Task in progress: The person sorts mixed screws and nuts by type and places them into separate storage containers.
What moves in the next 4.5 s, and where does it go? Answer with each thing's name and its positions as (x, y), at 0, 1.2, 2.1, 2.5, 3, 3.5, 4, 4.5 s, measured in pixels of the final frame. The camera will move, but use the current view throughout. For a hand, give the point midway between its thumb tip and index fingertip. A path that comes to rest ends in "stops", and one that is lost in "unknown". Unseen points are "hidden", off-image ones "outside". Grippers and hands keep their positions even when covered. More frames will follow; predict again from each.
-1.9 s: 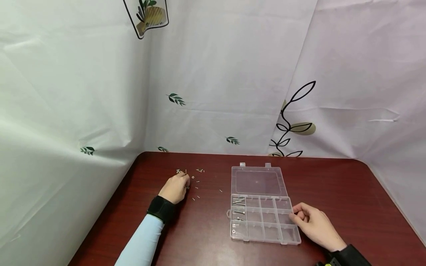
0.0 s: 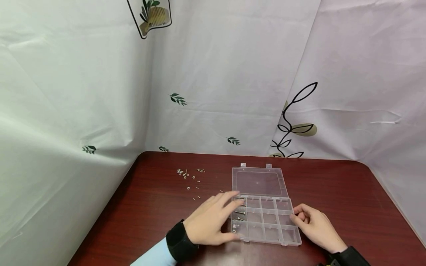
small silver nut: (188, 188) (189, 187) (218, 199) (239, 220) (241, 229) (237, 227) stops
left hand: (243, 221) (190, 189) (217, 206) (237, 226) (247, 232) (228, 195) (200, 177) (195, 179)

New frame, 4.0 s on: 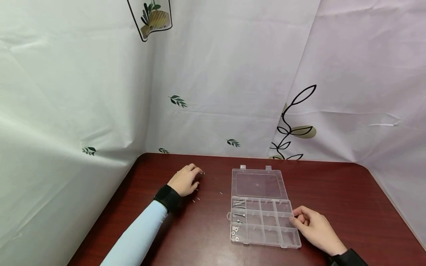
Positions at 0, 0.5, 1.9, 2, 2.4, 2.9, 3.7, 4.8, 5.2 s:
small silver nut: (194, 178) (195, 178) (240, 224) (242, 228) stops
small silver nut: (184, 179) (184, 179) (184, 179) (184, 179) (184, 179) (184, 179) (187, 177) (214, 191) (236, 212)
left hand: (200, 179) (194, 180) (238, 229) (241, 232) (251, 230) (219, 192) (188, 181) (213, 197) (235, 218)

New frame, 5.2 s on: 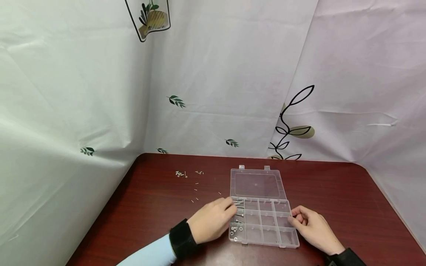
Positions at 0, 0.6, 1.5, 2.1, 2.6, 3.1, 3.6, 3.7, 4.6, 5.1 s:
small silver nut: (234, 212) (242, 233) stops
small silver nut: (186, 177) (186, 177) (187, 176) (188, 176) (188, 176) (189, 178) (188, 179) (188, 179) (231, 211) (242, 228)
left hand: (234, 218) (248, 232) (198, 180) (189, 180) (187, 181) (188, 183) (187, 184) (188, 185) (231, 217) (245, 234)

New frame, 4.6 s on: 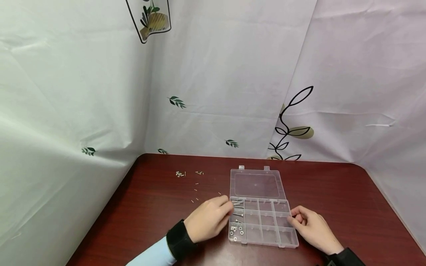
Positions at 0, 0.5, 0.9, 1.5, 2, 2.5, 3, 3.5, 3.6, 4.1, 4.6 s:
small silver nut: (231, 211) (242, 228) (240, 231) (238, 237) stops
small silver nut: hidden hidden hidden (180, 176) (180, 177) (182, 184) (184, 196) (188, 217) (198, 220) (225, 232) (234, 228)
left hand: (231, 217) (244, 234) (249, 237) (203, 192) (187, 189) (184, 190) (180, 203) (188, 223) (196, 225) (226, 239) (234, 236)

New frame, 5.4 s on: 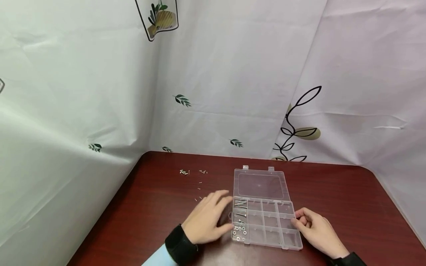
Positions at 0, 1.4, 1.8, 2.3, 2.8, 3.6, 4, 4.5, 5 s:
short silver screw: (200, 197) (202, 196) (204, 195) (218, 198) (251, 207) (260, 218) stops
left hand: (235, 214) (202, 200) (203, 199) (216, 202) (248, 212) (246, 194) (227, 192) (226, 194) (224, 195)

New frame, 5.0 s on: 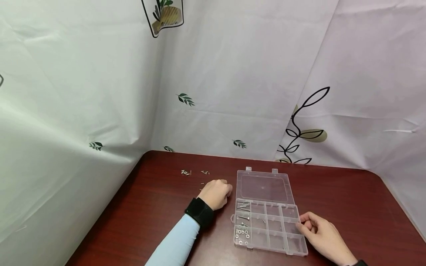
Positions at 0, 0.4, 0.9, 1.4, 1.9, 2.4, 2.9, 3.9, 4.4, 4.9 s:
short silver screw: (228, 194) (242, 193) (260, 210) (262, 217) (263, 225) stops
short silver screw: (202, 183) (202, 183) (202, 183) (202, 183) (202, 183) (203, 183) (204, 182) (221, 181) (252, 203) (264, 217)
left hand: (227, 197) (240, 198) (258, 214) (265, 219) (249, 197) (210, 183) (205, 184) (220, 186) (249, 209) (264, 221)

